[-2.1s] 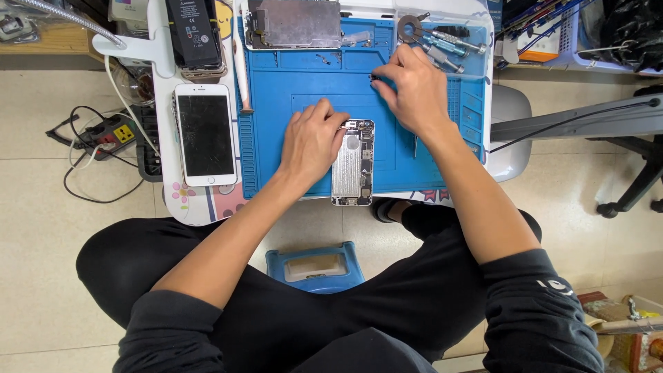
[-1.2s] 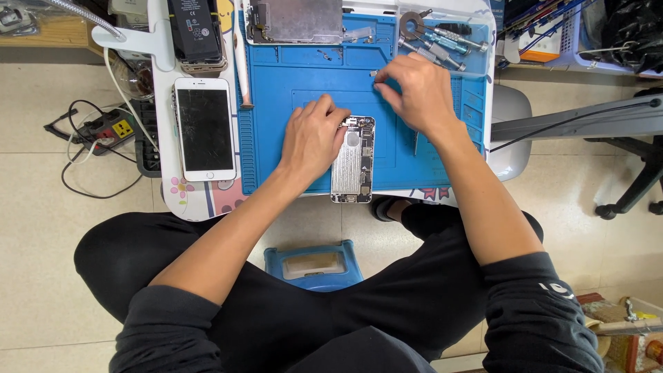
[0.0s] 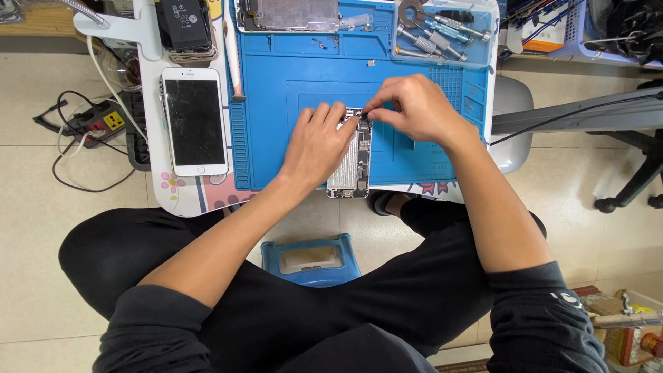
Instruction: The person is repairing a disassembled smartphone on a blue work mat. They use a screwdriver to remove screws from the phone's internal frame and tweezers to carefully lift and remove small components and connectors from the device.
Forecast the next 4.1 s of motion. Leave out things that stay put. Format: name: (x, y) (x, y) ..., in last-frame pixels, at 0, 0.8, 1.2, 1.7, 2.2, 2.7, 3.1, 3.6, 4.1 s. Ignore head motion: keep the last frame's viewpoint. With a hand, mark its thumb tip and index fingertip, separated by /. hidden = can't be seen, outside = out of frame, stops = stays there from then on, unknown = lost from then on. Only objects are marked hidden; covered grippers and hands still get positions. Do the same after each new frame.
left hand: (348, 132)/(353, 123) (349, 131)/(362, 124) (350, 131)/(363, 123) (342, 125)/(361, 116) (342, 127)/(364, 115) (342, 128)/(364, 116) (341, 129)/(364, 116) (344, 128)/(361, 110) (344, 129)/(360, 109)

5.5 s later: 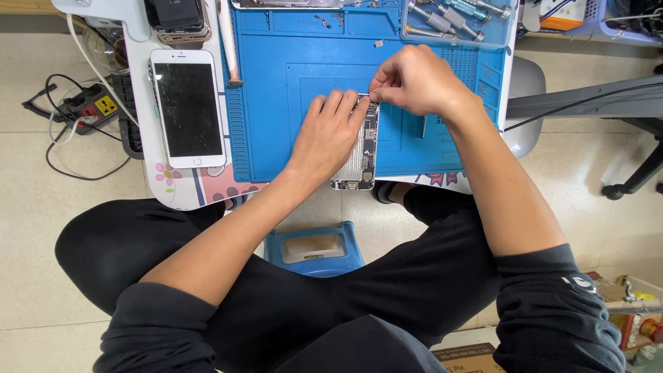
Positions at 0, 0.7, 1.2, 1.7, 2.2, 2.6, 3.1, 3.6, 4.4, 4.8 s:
small silver metal bracket: (378, 44) (378, 44) (380, 44) (392, 86) (396, 90) (396, 89) (370, 97) stops
right hand: (372, 97)/(376, 98) (388, 64)/(385, 64) (373, 49)/(386, 50) (396, 78)/(407, 98) (403, 87)/(401, 81) (401, 88)/(399, 86) (376, 97)/(377, 96) (377, 95)/(378, 98) (375, 93)/(377, 97) (370, 107)/(375, 96)

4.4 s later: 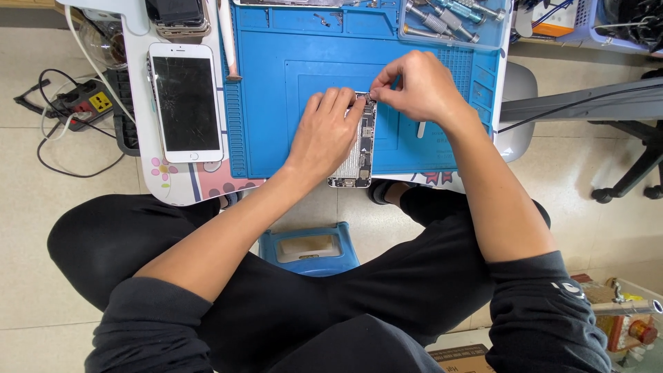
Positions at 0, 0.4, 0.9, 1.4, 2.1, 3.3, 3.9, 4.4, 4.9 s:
metal tweezers: (422, 128) (422, 128) (422, 128) (422, 128) (422, 128) (422, 128) (422, 128) (422, 128) (435, 104)
left hand: (348, 115)/(360, 96) (351, 118)/(360, 95) (349, 118)/(358, 96) (351, 118)/(362, 93) (351, 119)/(360, 96) (351, 115)/(362, 93) (355, 123)/(366, 92) (373, 129)/(364, 95) (369, 125)/(364, 99)
right hand: (372, 92)/(375, 96) (368, 105)/(372, 95) (372, 96)/(373, 96) (372, 92)/(375, 93) (373, 95)/(371, 95) (375, 90)/(376, 92) (432, 33)/(424, 37) (442, 68)/(434, 63) (440, 114)/(431, 99)

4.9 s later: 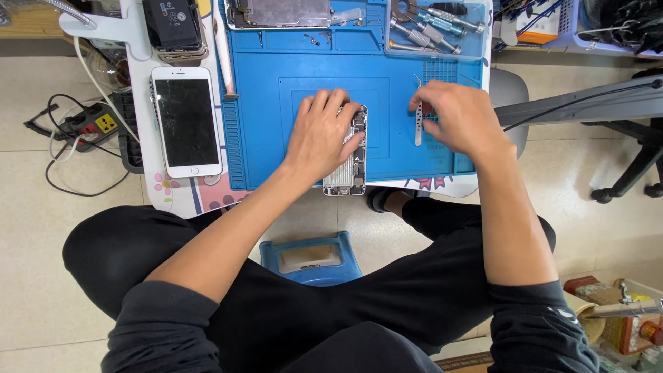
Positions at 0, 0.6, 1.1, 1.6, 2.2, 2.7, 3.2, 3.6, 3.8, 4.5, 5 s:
metal tweezers: (418, 114) (427, 98) (412, 75) (407, 69) (405, 69) (416, 90) (413, 92) (411, 115) (407, 122) (409, 119) (413, 103)
left hand: (361, 135)/(355, 112) (360, 135)/(357, 110) (371, 146)/(360, 100) (353, 203)/(372, 116) (360, 195)/(368, 105) (346, 97)/(350, 87) (353, 99)/(354, 103) (350, 95)/(351, 94) (350, 96)/(353, 95) (356, 102)/(358, 88) (356, 136)/(360, 103)
right hand: (428, 123)/(419, 109) (407, 106)/(409, 103) (391, 67)/(391, 66) (388, 59)/(386, 61) (386, 60)/(385, 62) (384, 90)/(381, 93) (378, 97)/(376, 101) (379, 100)/(375, 99) (376, 102)/(370, 105) (375, 100)/(373, 103) (391, 100)/(389, 102)

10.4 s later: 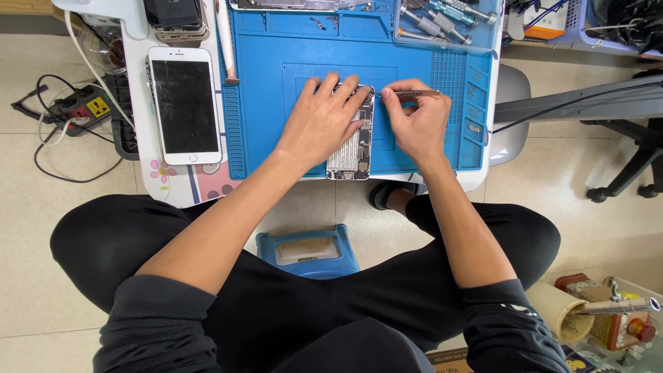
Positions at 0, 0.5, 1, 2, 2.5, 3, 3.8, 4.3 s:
metal tweezers: (408, 93) (409, 92) (410, 93) (408, 93) (409, 95) (399, 112) (393, 118) (392, 119)
right hand: (388, 88)/(385, 90) (389, 87)/(387, 90) (389, 88)/(388, 90) (388, 90)/(387, 91) (389, 88)/(387, 91) (383, 98)/(381, 99) (379, 103)/(380, 106) (378, 104)/(380, 107)

